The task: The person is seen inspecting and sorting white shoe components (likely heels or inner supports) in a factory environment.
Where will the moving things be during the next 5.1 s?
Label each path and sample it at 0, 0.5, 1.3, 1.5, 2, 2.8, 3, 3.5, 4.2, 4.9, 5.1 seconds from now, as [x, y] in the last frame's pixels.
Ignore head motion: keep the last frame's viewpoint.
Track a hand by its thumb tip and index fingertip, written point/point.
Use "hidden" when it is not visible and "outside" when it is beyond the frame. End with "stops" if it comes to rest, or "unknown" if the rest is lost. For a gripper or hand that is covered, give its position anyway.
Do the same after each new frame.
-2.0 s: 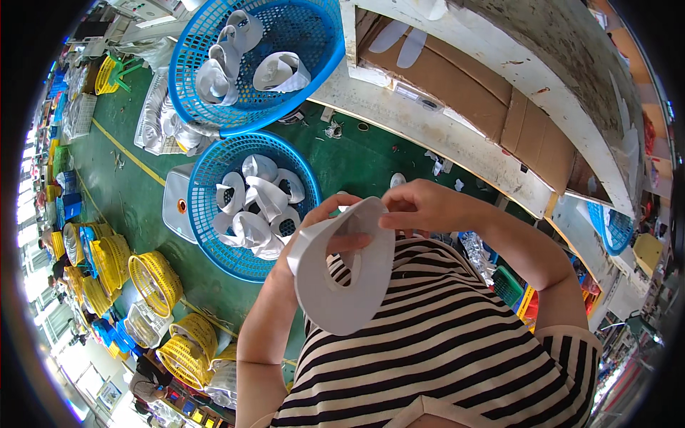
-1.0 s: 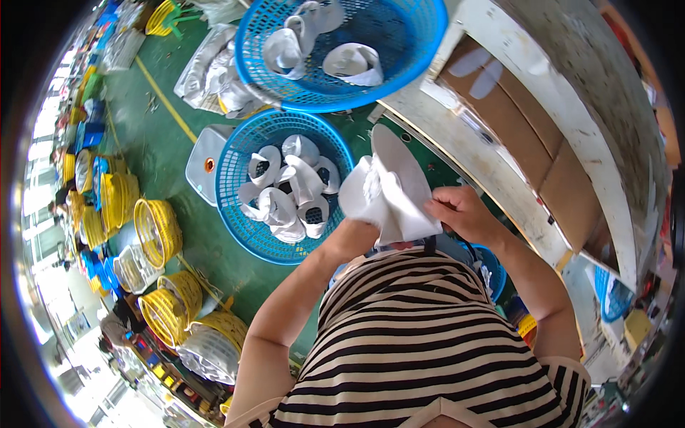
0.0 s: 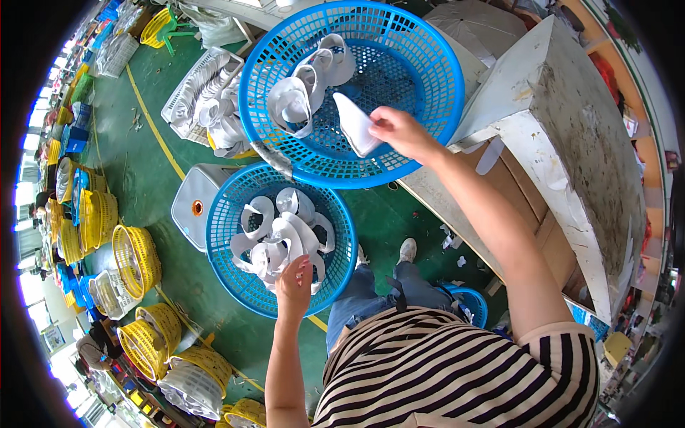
white shoe upper: [356, 125] [406, 244] [395, 275] [385, 280] [375, 277] [422, 268] [431, 274] [437, 283] [439, 277] [451, 295] [454, 304]
flat white insert strip: [490, 156] [490, 156] [490, 156] [490, 156] [480, 154] [478, 283] [473, 292] [476, 302] [454, 288] [468, 303] [480, 309]
left hand: [311, 268]/[306, 256] [407, 261]/[401, 235] [403, 274]/[403, 267] [388, 275]/[387, 266] [378, 270]/[378, 265] [417, 255]/[429, 257] [435, 264]/[447, 267] [441, 272]/[454, 278] [441, 270]/[439, 263] [457, 296]/[455, 286] [462, 301]/[460, 292]
right hand: [371, 129]/[370, 131] [451, 230]/[444, 232] [451, 233]/[447, 231] [486, 153]/[487, 151] [489, 142]/[497, 133] [466, 293]/[459, 246] [460, 303]/[459, 253] [461, 311]/[459, 262] [451, 316]/[451, 309] [475, 284]/[472, 274] [467, 295]/[467, 278]

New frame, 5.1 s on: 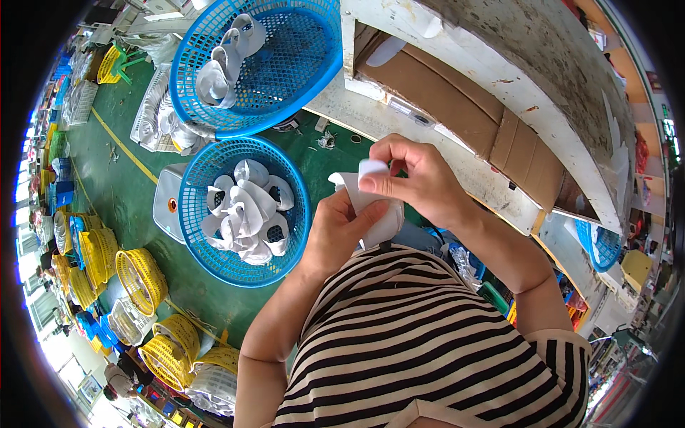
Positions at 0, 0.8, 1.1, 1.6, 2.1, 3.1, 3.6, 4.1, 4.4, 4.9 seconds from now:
white shoe upper: [370, 209] [373, 210] [363, 208] [368, 209] [320, 196] [365, 172] [333, 183] [326, 156] [331, 141] [349, 148]
left hand: [381, 204]/[381, 197] [381, 228]/[388, 220] [368, 205]/[375, 194] [346, 200]/[355, 198] [289, 177]/[292, 157] [301, 183]/[339, 176] [318, 180]/[339, 172] [285, 175]/[309, 155] [282, 173]/[302, 149] [293, 187]/[305, 156]
right hand: [366, 186]/[371, 171] [371, 173]/[356, 170] [375, 202]/[384, 204] [379, 195]/[384, 201] [390, 176]/[368, 167] [400, 128]/[395, 137] [356, 171]/[359, 166] [389, 156]/[378, 174] [387, 150]/[368, 153] [385, 119]/[364, 122]

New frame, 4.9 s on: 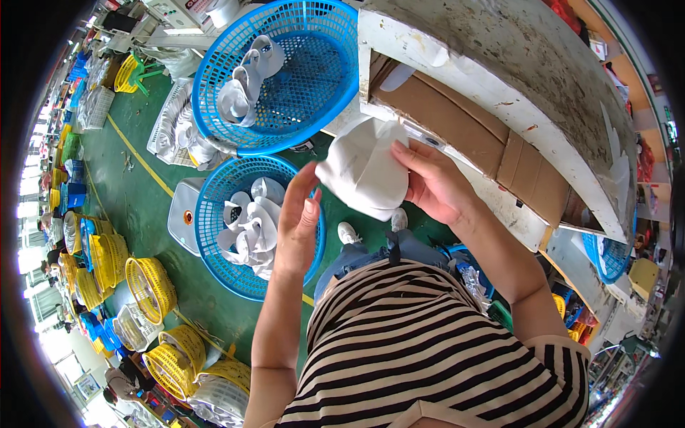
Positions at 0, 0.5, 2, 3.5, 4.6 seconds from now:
white shoe upper: [366, 168] [355, 185] [363, 180] [262, 213] [259, 221]
white shoe upper: [236, 104] [236, 104] [236, 104] [236, 104] [264, 130]
white shoe upper: [249, 78] [249, 78] [249, 78] [249, 78] [269, 101]
white shoe upper: [268, 57] [268, 57] [268, 57] [268, 57] [276, 82]
left hand: [315, 202]/[324, 175] [350, 200]/[351, 182] [345, 219]/[348, 188] [277, 231]/[275, 229] [263, 207]/[238, 188]
right hand: [398, 142]/[379, 145] [391, 182]/[381, 194] [389, 201]/[388, 218] [325, 194]/[324, 202] [290, 148]/[287, 138]

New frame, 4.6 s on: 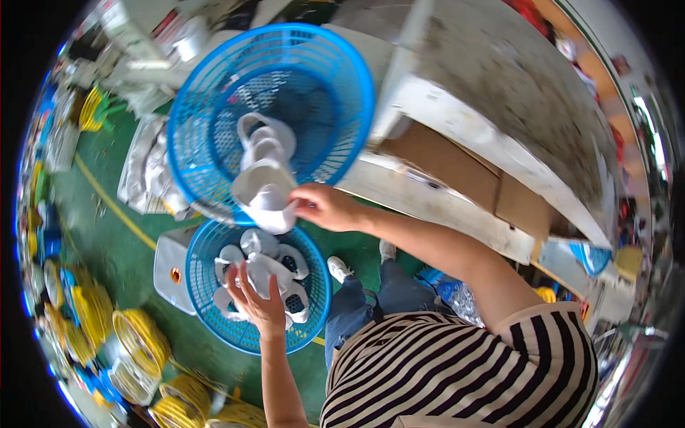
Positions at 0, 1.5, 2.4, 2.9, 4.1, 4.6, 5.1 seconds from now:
stack of white insert strips: hidden [605, 192] [425, 253] [380, 257] [380, 254] [386, 269] [391, 272]
left hand: [274, 278]/[244, 262] [418, 226]/[418, 211] [414, 259]/[412, 228] [413, 284]/[385, 241] [387, 265]/[381, 241] [378, 275]/[372, 253] [380, 279]/[376, 257]
right hand: [296, 214]/[291, 202] [606, 224]/[608, 229] [452, 297]/[460, 277] [423, 250]/[419, 260] [417, 281]/[416, 265] [507, 167]/[500, 165] [465, 162]/[470, 156]

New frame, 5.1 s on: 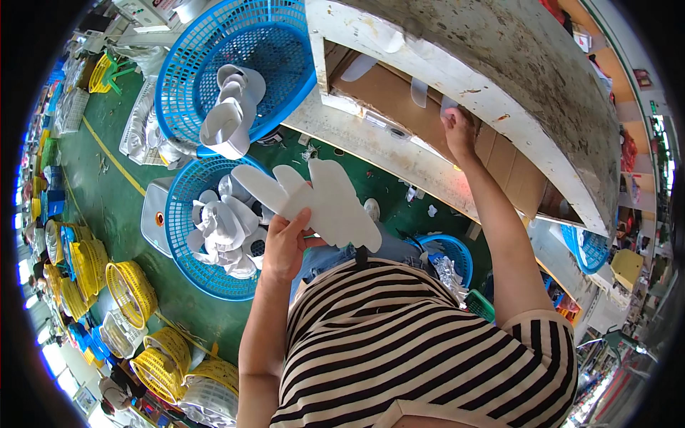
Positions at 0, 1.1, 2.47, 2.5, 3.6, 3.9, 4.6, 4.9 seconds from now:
stack of white insert strips: [321, 203] [328, 197] [292, 89] [292, 89] [269, 93] stops
flat white insert strip: hidden hidden [477, 125] [477, 125] [459, 119] stops
white shoe upper: [225, 131] [225, 131] [225, 131] [225, 131] [216, 132] [195, 139] [174, 147] [171, 152]
white shoe upper: [234, 102] [234, 102] hidden hidden [239, 111] [236, 124] [224, 128] [222, 128]
white shoe upper: [242, 82] [242, 82] [242, 82] [242, 82] [242, 82] [242, 82] [214, 101] [208, 106]
left hand: [307, 208]/[311, 189] [332, 192]/[332, 184] [285, 76]/[280, 97] [286, 76]/[281, 96] [197, 143]/[201, 142] [171, 152]/[179, 151] [146, 166]/[151, 156] [147, 172]/[150, 162]
right hand: [442, 117]/[448, 112] [364, 177]/[370, 168] [489, 101]/[491, 99] [488, 100]/[490, 97] [249, 132]/[238, 114] [245, 139]/[236, 120] [225, 147]/[225, 124] [224, 149]/[225, 123]

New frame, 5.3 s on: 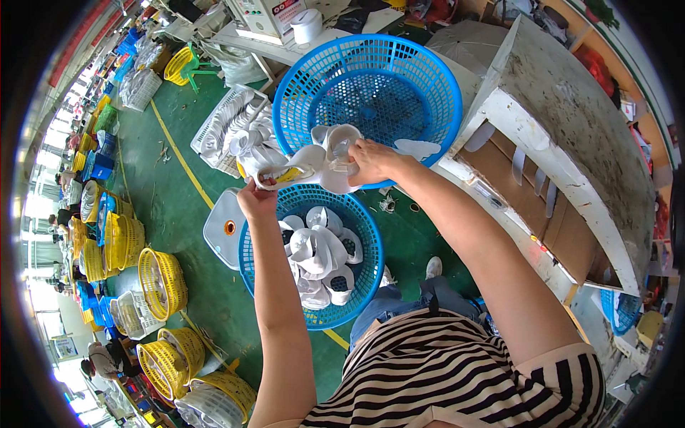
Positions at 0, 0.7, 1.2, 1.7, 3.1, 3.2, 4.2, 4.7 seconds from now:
white shoe upper: [278, 167] [241, 174] [335, 234] [352, 210] [510, 171] [493, 171] [524, 211] [528, 225]
white shoe upper: [339, 159] [365, 158] [371, 165] [380, 102] [660, 255] [657, 254] [617, 216] [606, 236]
white shoe upper: [323, 136] [331, 139] [332, 152] [340, 103] [565, 123] [555, 132] [607, 158] [610, 146]
left hand: [250, 178]/[255, 174] [223, 200]/[226, 197] [330, 197]/[327, 192] [326, 164]/[342, 170] [549, 108]/[551, 137] [540, 114]/[542, 136] [602, 170]/[585, 127] [600, 204]/[584, 203]
right hand: [352, 184]/[355, 157] [379, 182]/[381, 158] [391, 185]/[390, 163] [399, 124]/[400, 101] [644, 293]/[651, 279] [641, 292]/[649, 279] [607, 262]/[624, 245] [594, 282]/[612, 264]

